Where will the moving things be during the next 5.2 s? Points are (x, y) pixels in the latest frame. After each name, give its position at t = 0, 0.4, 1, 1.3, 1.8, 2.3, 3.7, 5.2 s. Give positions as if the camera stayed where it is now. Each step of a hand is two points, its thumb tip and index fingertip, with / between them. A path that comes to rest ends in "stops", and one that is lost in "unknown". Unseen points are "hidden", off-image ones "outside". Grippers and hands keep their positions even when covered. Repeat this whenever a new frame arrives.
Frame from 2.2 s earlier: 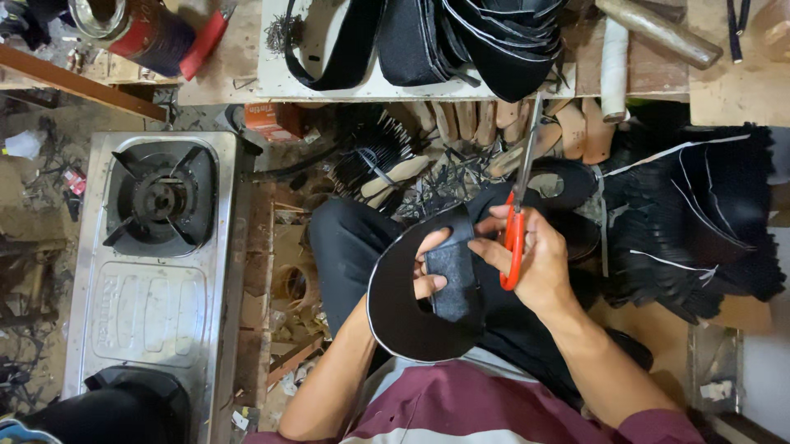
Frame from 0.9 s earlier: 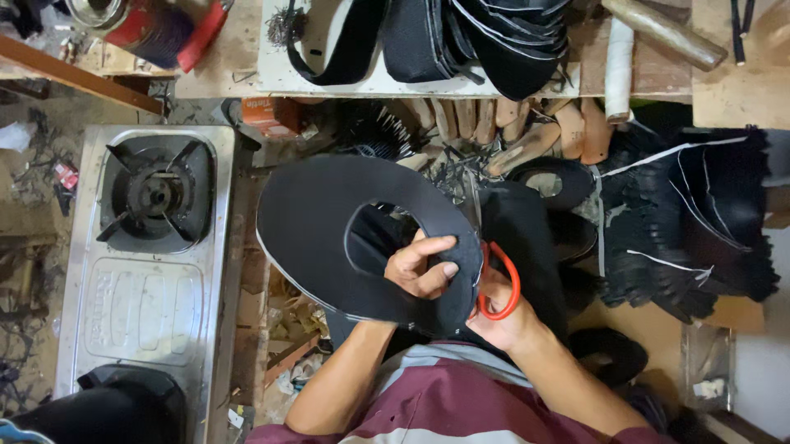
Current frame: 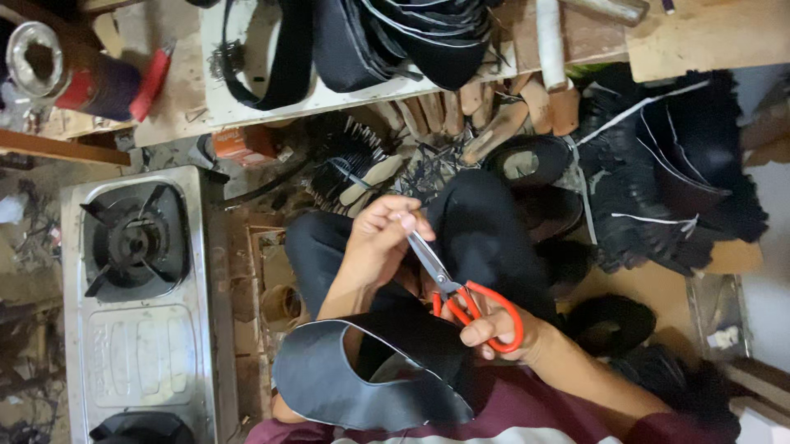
red-handled scissors: (452, 290) (528, 282) (550, 210) (474, 181) (471, 187) (479, 211) (534, 247) (482, 210)
black shoe upper: (370, 370) (419, 334) (535, 205) (533, 162) (536, 169) (531, 160) stops
black shoe upper: (268, 49) (268, 49) (268, 49) (268, 49) (268, 49) (268, 49) (268, 49) (408, 306)
left hand: (413, 215)/(418, 203) (286, 200)/(275, 177) (461, 244)/(464, 230) (445, 269)/(452, 253) (438, 292)/(445, 277) (444, 287)/(452, 270) (476, 241)/(478, 226) (441, 265)/(420, 216)
right hand: (470, 337)/(447, 310) (525, 335)/(501, 304) (522, 206)/(535, 195) (472, 170)/(489, 154) (464, 178)/(484, 166) (467, 200)/(477, 195) (526, 215)/(513, 214) (455, 239)/(464, 214)

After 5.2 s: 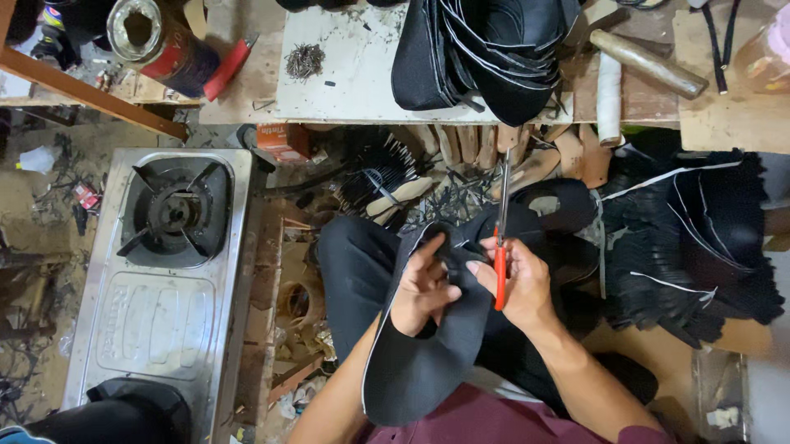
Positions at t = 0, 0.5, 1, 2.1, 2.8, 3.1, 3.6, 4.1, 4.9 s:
red-handled scissors: (501, 244) (503, 283) (483, 279) (496, 285) (501, 287) (500, 309) (494, 303) (491, 300) (490, 296)
black shoe upper: (430, 321) (404, 292) (428, 274) (423, 294) (439, 290) (412, 299) (408, 307) (412, 303) (415, 302)
left hand: (451, 291)/(438, 239) (426, 260)/(421, 223) (433, 264)/(424, 218) (441, 273)/(432, 234) (431, 279)/(423, 241) (418, 281)/(397, 237) (424, 283)/(402, 235) (424, 286)/(405, 237) (430, 287)/(414, 243)
right hand: (470, 268)/(483, 245) (496, 322)/(511, 276) (484, 302)/(496, 277) (489, 298)/(485, 287) (483, 316)/(500, 290) (490, 345)/(509, 303) (482, 337)/(501, 295) (483, 334)/(499, 293) (484, 325)/(495, 299)

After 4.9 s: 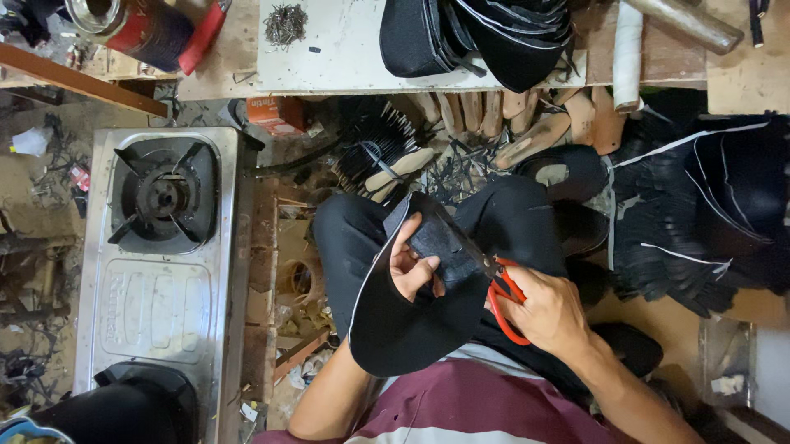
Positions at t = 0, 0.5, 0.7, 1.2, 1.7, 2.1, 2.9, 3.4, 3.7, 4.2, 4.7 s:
red-handled scissors: (494, 270) (501, 263) (506, 260) (515, 258) (516, 259) (518, 267) (521, 262) (494, 267) (484, 263) (716, 263) (503, 233)
black shoe upper: (413, 286) (388, 245) (390, 239) (387, 236) (387, 224) (376, 229) (375, 227) (386, 263) (372, 311) (617, 223) (580, 227)
left hand: (432, 263)/(415, 218) (432, 264)/(423, 212) (430, 266)/(423, 212) (421, 273)/(425, 213) (427, 270)/(431, 209) (414, 275)/(426, 212) (421, 271)/(425, 209) (463, 275)/(449, 217) (447, 285)/(443, 246) (437, 247)/(447, 231) (448, 251)/(458, 239)
right hand: (488, 299)/(499, 273) (494, 296)/(511, 262) (502, 289)/(521, 252) (511, 292)/(535, 247) (510, 292)/(535, 246) (518, 301)/(533, 258) (520, 290)/(534, 258) (481, 263)/(461, 260) (477, 295)/(452, 263) (614, 294)/(652, 277) (497, 215)/(516, 207)

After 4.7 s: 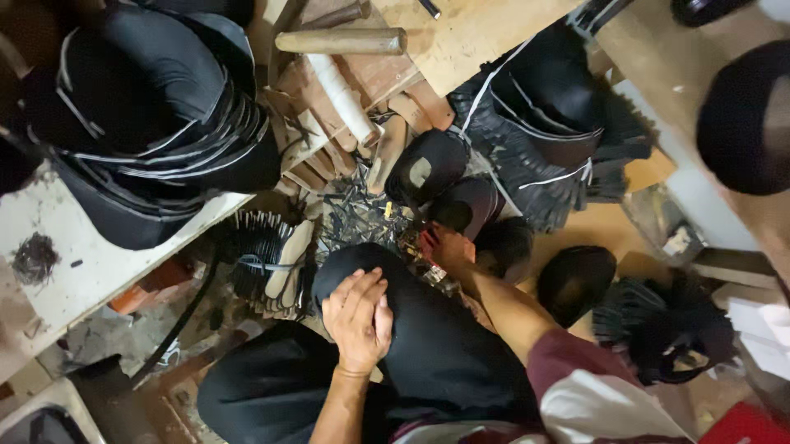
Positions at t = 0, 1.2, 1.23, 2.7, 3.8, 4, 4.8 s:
red-handled scissors: (430, 236) (488, 267) (497, 264) (449, 248) (410, 258) (411, 249) (438, 272)
black shoe upper: (111, 212) (111, 212) (111, 212) (125, 257) (388, 352) (360, 396) (321, 386)
left hand: (383, 299)/(384, 282) (428, 275)/(427, 263) (430, 273)/(429, 261) (222, 246)/(230, 229) (361, 292)/(365, 279) (355, 311)/(355, 295) (373, 298)/(342, 287)
right hand: (412, 226)/(425, 205) (478, 272)/(474, 263) (484, 268)/(480, 258) (440, 270)/(450, 257) (412, 290)/(406, 275) (412, 293)/(410, 268) (448, 309)/(437, 279)

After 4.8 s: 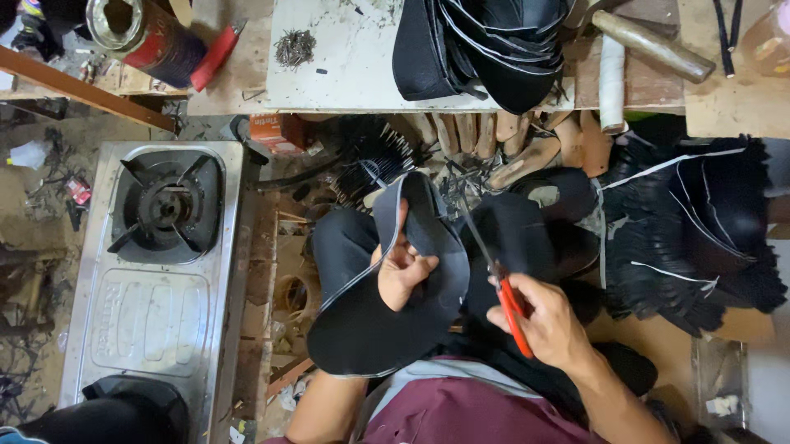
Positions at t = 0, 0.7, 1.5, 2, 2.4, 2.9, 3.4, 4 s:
red-handled scissors: (501, 279) (506, 286) (487, 277) (510, 265) (505, 273) (503, 293) (495, 290) (495, 286)
black shoe upper: (395, 284) (422, 265) (427, 265) (399, 282) (424, 321) (425, 314) stops
left hand: (434, 261)/(417, 235) (424, 252)/(396, 197) (436, 264)/(428, 195) (448, 269)/(439, 217) (444, 264)/(444, 248) (435, 264)/(431, 243) (433, 265)/(426, 251) (439, 268)/(430, 243)
right hand: (489, 312)/(495, 283) (499, 325)/(514, 280) (482, 306)/(494, 278) (491, 294)/(487, 281) (484, 300)/(499, 281) (497, 323)/(515, 292) (485, 320)/(505, 293) (491, 310)/(504, 286)

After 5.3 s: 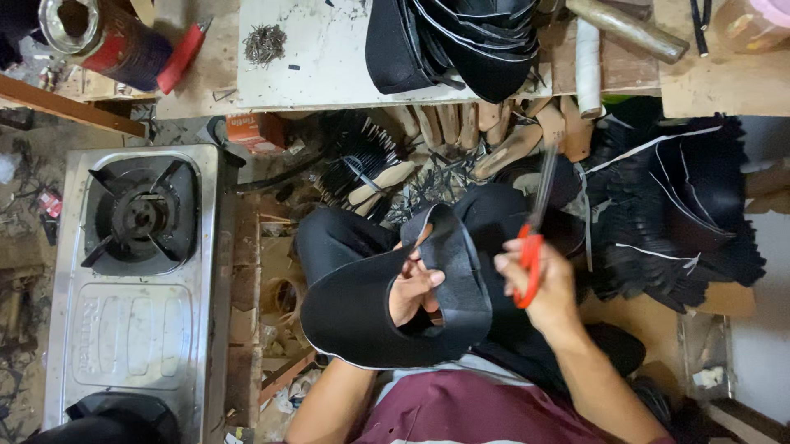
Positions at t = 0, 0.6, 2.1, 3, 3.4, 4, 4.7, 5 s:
red-handled scissors: (533, 234) (509, 245) (737, 254) (465, 216) (485, 215) (533, 293) (563, 294) (559, 308)
black shoe upper: (397, 296) (394, 280) (587, 204) (536, 187) stops
stack of black shoe uppers: (467, 32) (467, 32) (467, 32) (467, 32) (467, 32) (467, 32) outside outside
left hand: (440, 275)/(431, 224) (477, 263)/(467, 224) (474, 298)/(485, 277) (446, 291)/(456, 275) (452, 295)/(462, 281) (497, 244)/(501, 234) (481, 81)/(490, 1) (473, 12)/outside
right hand: (501, 257)/(508, 245) (497, 267)/(478, 254) (670, 254)/(694, 245) (465, 205)/(468, 198) (476, 209)/(486, 196) (521, 277)/(518, 278) (533, 281)/(541, 267) (533, 293)/(544, 283)

